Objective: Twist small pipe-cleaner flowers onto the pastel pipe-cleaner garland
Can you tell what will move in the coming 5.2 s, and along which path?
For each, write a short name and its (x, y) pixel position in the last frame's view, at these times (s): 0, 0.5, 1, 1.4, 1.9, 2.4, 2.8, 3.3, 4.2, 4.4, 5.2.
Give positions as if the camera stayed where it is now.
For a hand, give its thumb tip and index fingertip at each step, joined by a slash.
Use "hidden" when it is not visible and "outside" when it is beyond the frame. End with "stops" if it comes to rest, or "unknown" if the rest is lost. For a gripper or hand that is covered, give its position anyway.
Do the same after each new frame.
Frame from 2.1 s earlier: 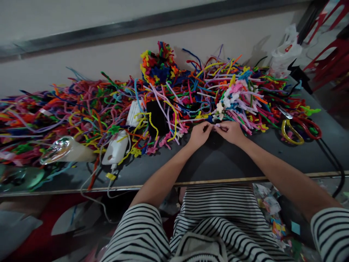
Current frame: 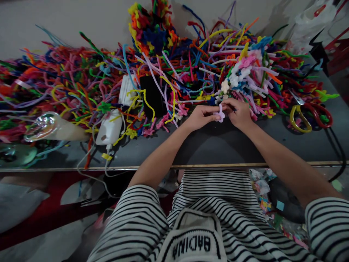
small lilac pipe-cleaner flower: (220, 114) (217, 108) (216, 109) (216, 110) (219, 107) (218, 108) (219, 108) (218, 110) (217, 111) (218, 112) (218, 106)
left hand: (223, 119)/(224, 113) (218, 110)/(214, 105) (220, 112)/(216, 106) (219, 110)/(212, 111) (212, 106)/(216, 103) (213, 108)/(213, 106) (214, 109)/(215, 106) (213, 110)/(215, 108) (210, 110)/(214, 109) (212, 112)/(213, 112) (215, 106)/(215, 110)
right hand: (221, 105)/(218, 106) (220, 110)/(214, 108) (221, 110)/(215, 111) (218, 112)/(214, 111) (216, 106)/(219, 111) (215, 106)/(218, 112) (216, 109)/(218, 111) (215, 109)/(217, 112) (215, 110)/(217, 114) (214, 112)/(216, 115) (218, 107)/(221, 110)

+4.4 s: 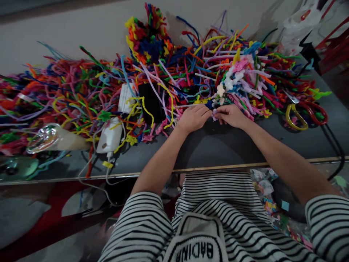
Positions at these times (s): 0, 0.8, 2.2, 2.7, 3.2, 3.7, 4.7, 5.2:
small lilac pipe-cleaner flower: (215, 114) (215, 108) (214, 111) (215, 108) (213, 110) (214, 108) (211, 105) (209, 105)
left hand: (209, 115)/(211, 115) (212, 109)/(212, 112) (211, 110)/(211, 115) (213, 108)/(212, 111) (215, 110)/(215, 104) (213, 107)/(212, 108) (211, 105)/(209, 105) (208, 103)/(207, 104)
right hand: (211, 115)/(214, 118) (215, 109)/(218, 113) (214, 112)/(216, 113) (215, 109)/(219, 113) (215, 109)/(217, 113) (216, 108)/(217, 113) (215, 107)/(214, 108) (211, 111)/(212, 114)

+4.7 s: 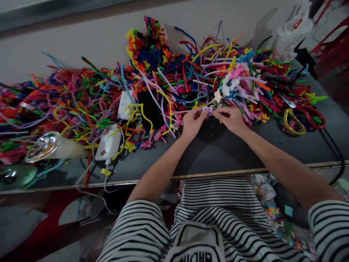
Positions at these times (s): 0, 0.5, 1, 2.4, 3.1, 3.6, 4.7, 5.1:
small lilac pipe-cleaner flower: (208, 111) (207, 111) (210, 114) (209, 121) (208, 120) (211, 117) (210, 119) (210, 116)
left hand: (208, 111)/(207, 110) (205, 109)/(205, 110) (210, 112)/(210, 114) (212, 119)/(210, 123) (213, 118)/(211, 120) (212, 116)/(211, 116) (211, 118)/(211, 119) (210, 115)/(209, 117)
right hand: (213, 113)/(212, 114) (209, 116)/(210, 120) (212, 117)/(214, 117) (213, 121)/(214, 123) (215, 120)/(213, 123) (213, 117)/(212, 116) (217, 117)/(213, 119) (214, 116)/(212, 112)

